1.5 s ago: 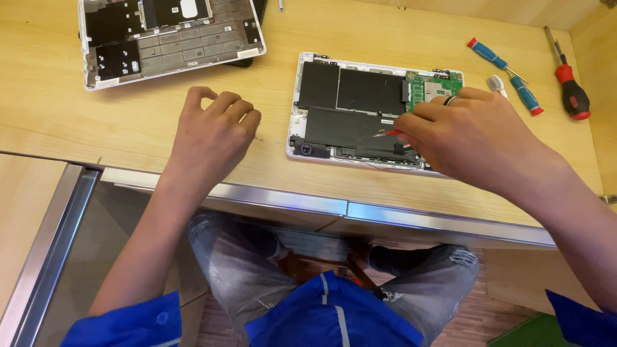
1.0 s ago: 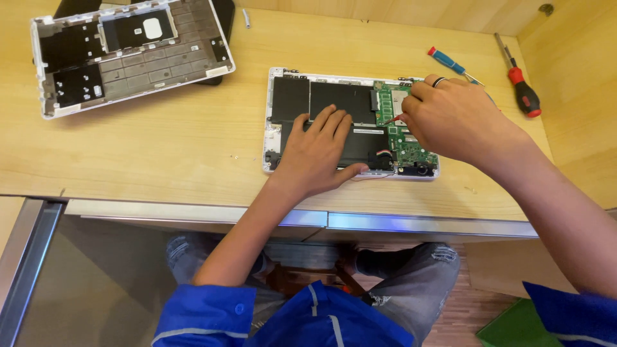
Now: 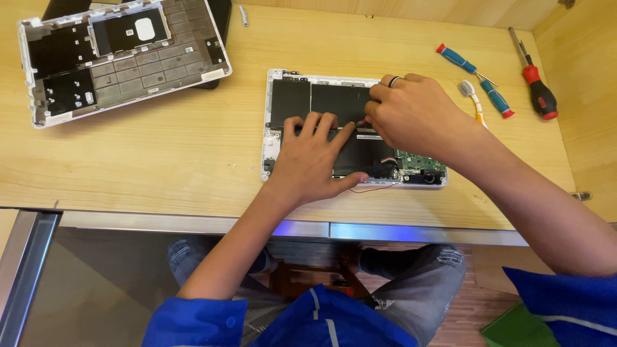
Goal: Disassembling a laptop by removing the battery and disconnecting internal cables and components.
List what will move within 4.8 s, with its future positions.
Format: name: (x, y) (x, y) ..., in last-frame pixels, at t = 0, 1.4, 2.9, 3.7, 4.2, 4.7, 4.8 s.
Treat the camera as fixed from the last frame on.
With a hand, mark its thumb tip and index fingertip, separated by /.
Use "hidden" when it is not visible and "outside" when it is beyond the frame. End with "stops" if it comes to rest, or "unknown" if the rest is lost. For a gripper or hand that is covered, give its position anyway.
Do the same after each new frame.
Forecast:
left hand: (365, 177)/(350, 129) (368, 176)/(348, 129) (363, 177)/(348, 132) (333, 133)/(332, 121) (328, 134)/(332, 131) (261, 135)/(265, 133) (239, 145)/(243, 142)
right hand: (373, 116)/(386, 114) (369, 111)/(370, 120) (372, 108)/(374, 111) (363, 105)/(372, 102) (359, 117)/(364, 113) (369, 118)/(369, 115) (372, 122)/(371, 119)

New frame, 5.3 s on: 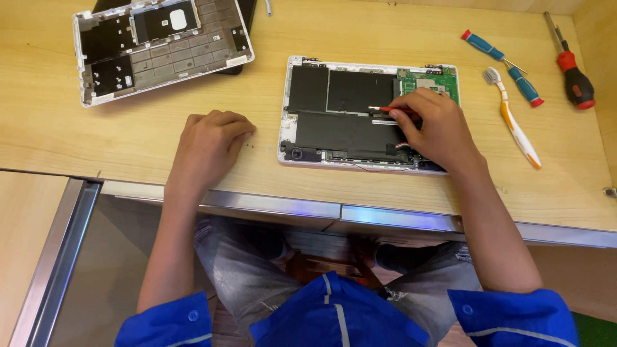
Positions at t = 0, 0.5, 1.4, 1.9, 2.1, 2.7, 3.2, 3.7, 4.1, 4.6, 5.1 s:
small red screwdriver: (393, 110) (402, 100) (361, 114) (300, 123) (300, 124) hidden hidden hidden hidden hidden (293, 120)
left hand: (245, 134)/(250, 135) (284, 104)/(286, 96) (314, 169)/(300, 147) (306, 162)/(292, 144) (307, 163)/(293, 145) (305, 164)/(293, 150) (309, 165)/(294, 148) (307, 164)/(295, 148) (307, 166)/(295, 150) (308, 166)/(296, 151) (276, 157)/(265, 138)
right hand: (393, 112)/(390, 108) (401, 102)/(399, 97) (363, 115)/(363, 113) (304, 117)/(322, 115) (303, 118)/(324, 116) (309, 112)/(314, 119) (301, 112)/(305, 121) (305, 110)/(308, 116) (308, 110)/(308, 115) (312, 113)/(312, 117) (296, 117)/(311, 112)

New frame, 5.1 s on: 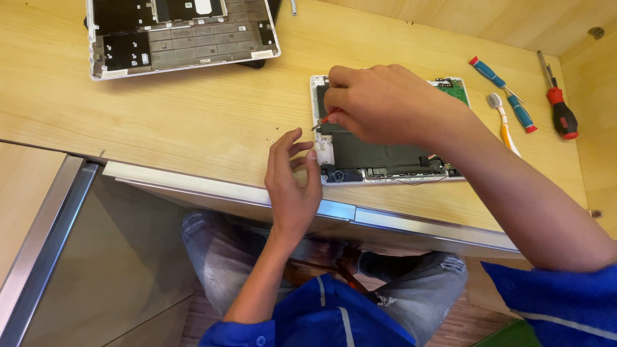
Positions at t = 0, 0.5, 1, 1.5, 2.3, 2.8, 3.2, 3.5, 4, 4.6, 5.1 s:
small red screwdriver: (327, 119) (337, 136) (374, 134) (370, 103) (354, 77) (356, 77) (356, 77) (354, 77) hidden hidden hidden
left hand: (308, 153)/(300, 133) (299, 147)/(300, 144) (258, 131)/(261, 130) (316, 140)/(312, 118) (361, 159)/(338, 121) stops
right hand: (332, 116)/(345, 113) (342, 138)/(341, 132) (379, 140)/(383, 135) (378, 105)/(382, 100) (360, 70)/(373, 73) (362, 69)/(376, 72) (361, 69)/(375, 73) (361, 68)/(378, 72) (364, 68)/(364, 78) (347, 78)/(370, 74) (368, 71)/(373, 76)

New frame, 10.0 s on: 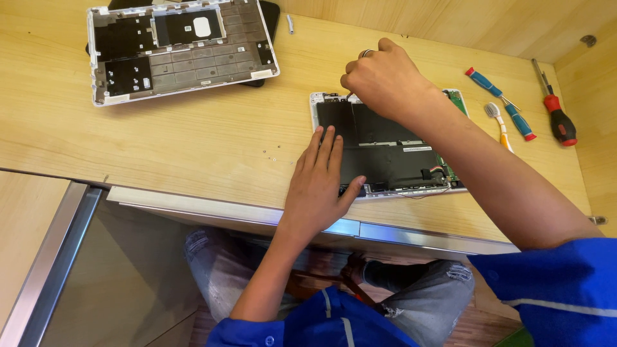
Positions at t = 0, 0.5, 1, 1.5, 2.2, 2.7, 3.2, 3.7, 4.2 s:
small red screwdriver: (349, 94) (350, 93) (345, 150) (450, 164) (494, 183) (489, 181) (475, 175) (465, 176) (466, 175)
left hand: (363, 177)/(339, 138) (362, 176)/(340, 138) (328, 156)/(328, 146) (246, 147)/(253, 136) (259, 153)/(263, 142) (259, 154)/(262, 143) (340, 130)/(322, 100) (352, 119)/(321, 104) (329, 106)/(321, 89)
right hand: (377, 81)/(365, 92) (362, 85)/(363, 90) (342, 151)/(344, 149) (441, 167)/(442, 160) (480, 173)/(479, 170) (476, 173)/(475, 171) (455, 181)/(466, 166) (438, 196)/(454, 167) (439, 195)/(455, 166)

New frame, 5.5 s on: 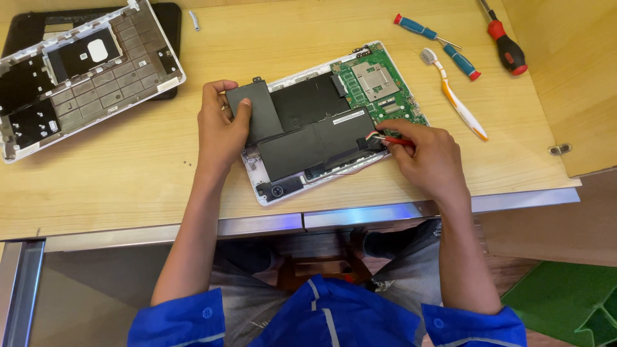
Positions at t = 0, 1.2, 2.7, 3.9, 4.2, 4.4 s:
small red screwdriver: (397, 142) (390, 123) (420, 107) (418, 109) (424, 94) (424, 95)
black L-shaped laptop battery: (295, 140) (302, 143) (237, 1) outside outside outside
left hand: (242, 105)/(233, 89) (261, 113)/(241, 98) outside outside outside (279, 48)/(266, 35)
right hand: (395, 146)/(379, 126) (384, 130)/(383, 127) (412, 107)/(412, 108) (408, 107)/(410, 103) (423, 102)/(420, 93) (426, 102)/(424, 95)

